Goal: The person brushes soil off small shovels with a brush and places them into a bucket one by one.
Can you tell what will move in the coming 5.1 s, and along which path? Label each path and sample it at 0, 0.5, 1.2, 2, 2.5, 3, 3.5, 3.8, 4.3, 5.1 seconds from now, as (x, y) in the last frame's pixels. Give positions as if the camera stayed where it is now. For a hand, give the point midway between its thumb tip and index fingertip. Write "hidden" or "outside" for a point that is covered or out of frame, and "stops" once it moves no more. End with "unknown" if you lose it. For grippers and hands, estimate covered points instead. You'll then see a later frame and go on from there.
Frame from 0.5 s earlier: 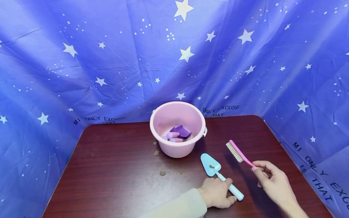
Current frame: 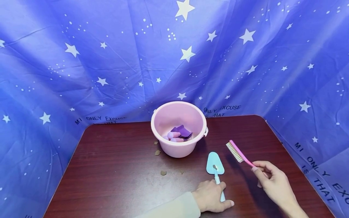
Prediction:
pink cleaning brush: (246, 160) (245, 160) (244, 160) (243, 161) (240, 161) (236, 162) (229, 165) (223, 166) (211, 174) (206, 177)
light blue toy shovel: (216, 173) (215, 174) (215, 174) (214, 174) (213, 176) (208, 177) (201, 173) (198, 171) (195, 172) (191, 173)
left hand: (233, 199) (224, 198) (213, 191) (210, 186) (209, 185) (203, 187) (196, 183) (193, 181) (190, 182) (185, 184)
right hand: (258, 167) (256, 167) (256, 167) (255, 168) (253, 168) (248, 169) (240, 171) (234, 174) (222, 182) (216, 186)

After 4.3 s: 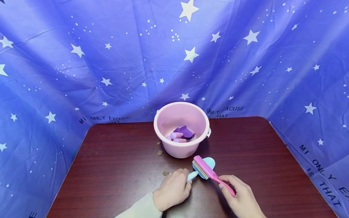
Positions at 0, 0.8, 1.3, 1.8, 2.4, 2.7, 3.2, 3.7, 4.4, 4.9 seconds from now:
pink cleaning brush: (213, 175) (208, 178) (210, 177) (215, 173) (203, 179) (202, 180) (207, 178) (209, 175) (208, 175) (203, 180)
light blue toy shovel: (197, 173) (194, 173) (191, 175) (188, 178) (189, 177) (189, 177) (188, 179) (185, 179) stops
left hand: (192, 182) (188, 184) (185, 186) (183, 188) (183, 187) (183, 187) (183, 188) (180, 190) stops
right hand: (224, 183) (219, 187) (220, 186) (225, 180) (213, 187) (211, 188) (216, 186) (219, 182) (218, 183) (213, 189)

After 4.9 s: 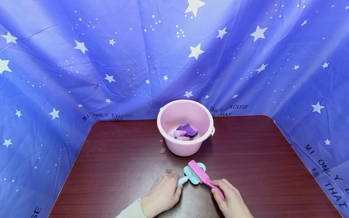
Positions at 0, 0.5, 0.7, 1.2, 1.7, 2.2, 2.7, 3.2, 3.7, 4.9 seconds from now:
pink cleaning brush: (206, 179) (212, 174) (215, 172) (222, 168) (218, 174) (206, 182) (205, 183) (210, 180) (221, 172) (206, 184)
light blue toy shovel: (188, 177) (187, 177) (186, 177) (186, 175) (188, 171) (194, 172) (194, 173) (193, 173) (192, 174) (195, 174)
right hand: (217, 188) (222, 181) (225, 179) (232, 176) (229, 182) (218, 190) (216, 190) (223, 187) (234, 179) (219, 190)

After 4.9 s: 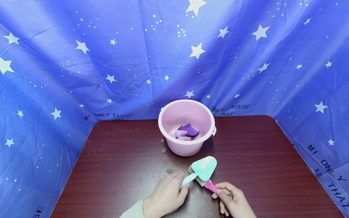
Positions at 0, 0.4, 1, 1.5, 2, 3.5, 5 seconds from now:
pink cleaning brush: (208, 184) (211, 182) (219, 175) (225, 172) (231, 169) (238, 167) (236, 168)
light blue toy shovel: (196, 174) (196, 175) (194, 176) (190, 176) (186, 173) (176, 136) (176, 117)
left hand: (189, 186) (189, 187) (186, 189) (184, 187) (179, 186) (166, 149) (177, 121)
right hand: (221, 190) (224, 188) (232, 182) (237, 178) (244, 175) (251, 172) (248, 173)

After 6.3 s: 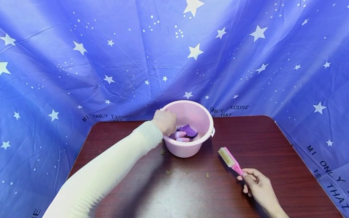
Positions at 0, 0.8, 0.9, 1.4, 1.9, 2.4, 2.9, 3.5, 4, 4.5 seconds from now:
pink cleaning brush: (236, 167) (237, 167) (236, 166) (236, 162) (238, 161) (238, 161) (237, 161) (236, 162) (233, 164) hidden
left hand: (176, 127) (173, 123) (172, 123) (167, 130) (161, 142) (156, 151) (157, 157) (157, 163) (160, 166) unknown
right hand: (248, 173) (249, 173) (248, 173) (245, 170) (246, 167) (247, 167) (246, 167) (244, 171) (241, 174) unknown

